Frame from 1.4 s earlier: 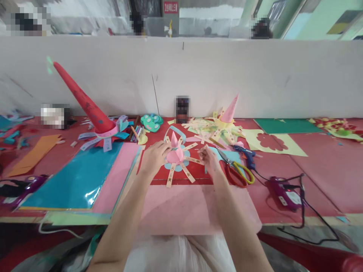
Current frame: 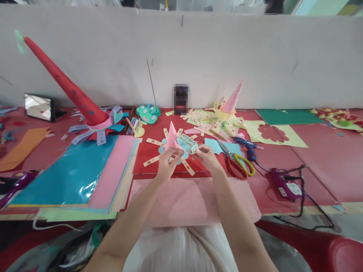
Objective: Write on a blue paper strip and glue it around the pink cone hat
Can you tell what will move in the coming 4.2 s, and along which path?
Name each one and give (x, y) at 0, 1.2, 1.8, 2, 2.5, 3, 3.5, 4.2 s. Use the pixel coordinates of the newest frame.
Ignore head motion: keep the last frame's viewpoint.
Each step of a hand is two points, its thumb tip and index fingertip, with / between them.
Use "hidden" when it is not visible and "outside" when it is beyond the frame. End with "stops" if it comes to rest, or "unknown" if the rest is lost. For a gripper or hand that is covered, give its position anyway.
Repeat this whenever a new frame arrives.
blue paper strip with writing: (187, 144) (184, 152) (184, 156) (184, 156) (184, 156) (184, 154) (186, 149) (187, 148)
left hand: (181, 154)/(183, 154) (184, 156)/(181, 153) (183, 155)/(183, 150) (183, 155)/(183, 151) (180, 152)/(184, 149) (180, 151)/(180, 142) (183, 155)/(184, 155) (181, 152)/(183, 156)
right hand: (196, 152)/(196, 153) (187, 153)/(189, 154) (187, 154)/(188, 153) (186, 154)/(188, 153) (187, 151)/(189, 152) (188, 150)/(191, 150) (192, 147)/(193, 147) (191, 148)/(193, 150)

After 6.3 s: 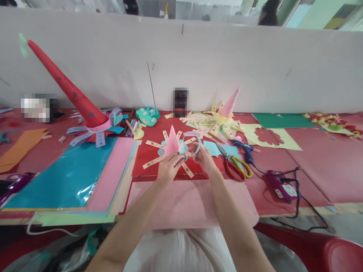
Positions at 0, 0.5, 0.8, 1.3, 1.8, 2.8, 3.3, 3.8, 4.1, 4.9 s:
blue paper strip with writing: (191, 144) (191, 151) (190, 149) (190, 153) (192, 151) (176, 151) (175, 153) stops
left hand: (183, 158)/(184, 157) (183, 158)/(183, 158) (186, 160)/(182, 161) (183, 158)/(185, 151) (182, 156)/(180, 146) (164, 139)/(161, 136) (173, 148)/(168, 138) (175, 153)/(171, 142) (174, 151)/(170, 141) (177, 129)/(180, 128)
right hand: (199, 144)/(191, 145) (200, 143)/(191, 142) (206, 140)/(192, 142) (194, 145)/(192, 150) (199, 145)/(193, 147) (200, 146)/(190, 143) (186, 152)/(185, 146) (183, 156)/(180, 148) (185, 156)/(181, 146) (245, 152)/(248, 155)

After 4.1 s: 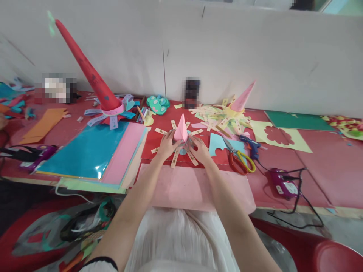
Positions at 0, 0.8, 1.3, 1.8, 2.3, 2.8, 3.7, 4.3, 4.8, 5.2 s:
pink cone hat with blue flower base and yellow strips: (181, 131) (184, 133) (183, 128) (189, 122) (187, 141) (185, 144) (182, 144) (184, 143) (184, 142) (183, 140)
blue paper strip with writing: (181, 142) (183, 142) (184, 137) (192, 136) (187, 151) (185, 154) (181, 154) (183, 153) stops
dark blue hot glue gun: (251, 144) (251, 142) (251, 143) (251, 142) (252, 142) (252, 143) (267, 137) (240, 145) (221, 152) (220, 152)
left hand: (180, 138)/(178, 130) (187, 117)/(189, 116) (185, 108)/(187, 109) (187, 92)/(189, 95) (192, 122)/(193, 124) (188, 130)/(191, 131) (172, 137)/(174, 133) (186, 152)/(182, 134) (184, 149)/(182, 134) (179, 140)/(176, 129)
right hand: (190, 145)/(188, 135) (250, 147)/(253, 151) (250, 148)/(256, 151) (250, 149)/(255, 152) (251, 149)/(254, 152) (251, 149)/(257, 152) (261, 145)/(270, 142) unknown

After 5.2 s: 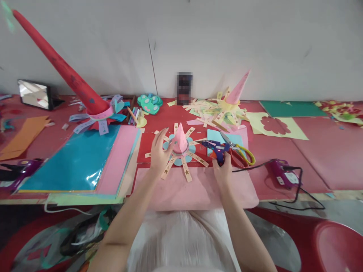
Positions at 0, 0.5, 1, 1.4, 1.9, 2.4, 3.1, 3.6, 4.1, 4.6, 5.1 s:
pink cone hat with blue flower base and yellow strips: (180, 141) (182, 141) (176, 126) (174, 119) (182, 137) (179, 132) stops
blue paper strip with writing: (180, 151) (183, 151) (179, 138) (180, 133) (182, 146) stops
dark blue hot glue gun: (218, 149) (219, 149) (226, 148) (234, 149) (220, 148) (213, 149) (209, 141) (206, 142) stops
left hand: (175, 141)/(170, 129) (180, 123)/(179, 122) (172, 102)/(170, 103) (161, 78)/(158, 83) (187, 124)/(185, 122) (175, 140)/(176, 140) (179, 145)/(179, 146) (178, 146)/(179, 146) (177, 147)/(178, 148) (178, 146)/(178, 148) (172, 140)/(173, 140)
right hand: (214, 158)/(220, 150) (212, 157)/(219, 151) (226, 155)/(225, 152) (236, 157)/(234, 156) (222, 154)/(222, 153) (205, 156)/(216, 150) (206, 146)/(212, 144) (205, 145)/(209, 145) (198, 152)/(208, 146) (202, 151)/(208, 146) (203, 151)/(208, 145)

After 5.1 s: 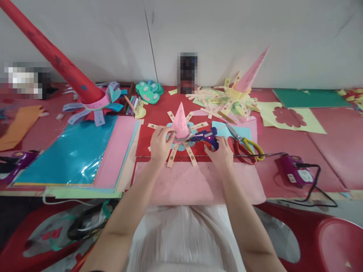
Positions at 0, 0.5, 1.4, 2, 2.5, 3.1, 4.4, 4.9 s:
left hand: (173, 132)/(174, 133) (179, 135)/(178, 137) (178, 138)/(177, 140) (175, 133)/(172, 134) (180, 139)/(179, 140) stops

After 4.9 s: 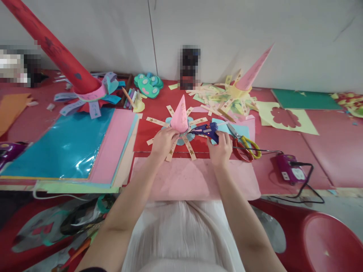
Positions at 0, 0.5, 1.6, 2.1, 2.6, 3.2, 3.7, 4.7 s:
dark blue hot glue gun: (209, 131) (211, 130) (229, 129) (221, 129) (211, 132) (207, 130) stops
left hand: (178, 134)/(179, 136) (180, 133)/(179, 135) (183, 90)/(181, 91) (174, 120)/(175, 119) (179, 130)/(179, 131) (181, 132)/(180, 134) stops
right hand: (211, 138)/(213, 132) (210, 135)/(215, 131) (223, 133)/(232, 131) (217, 135)/(225, 131) (209, 137)/(214, 133) (207, 134)/(211, 131) stops

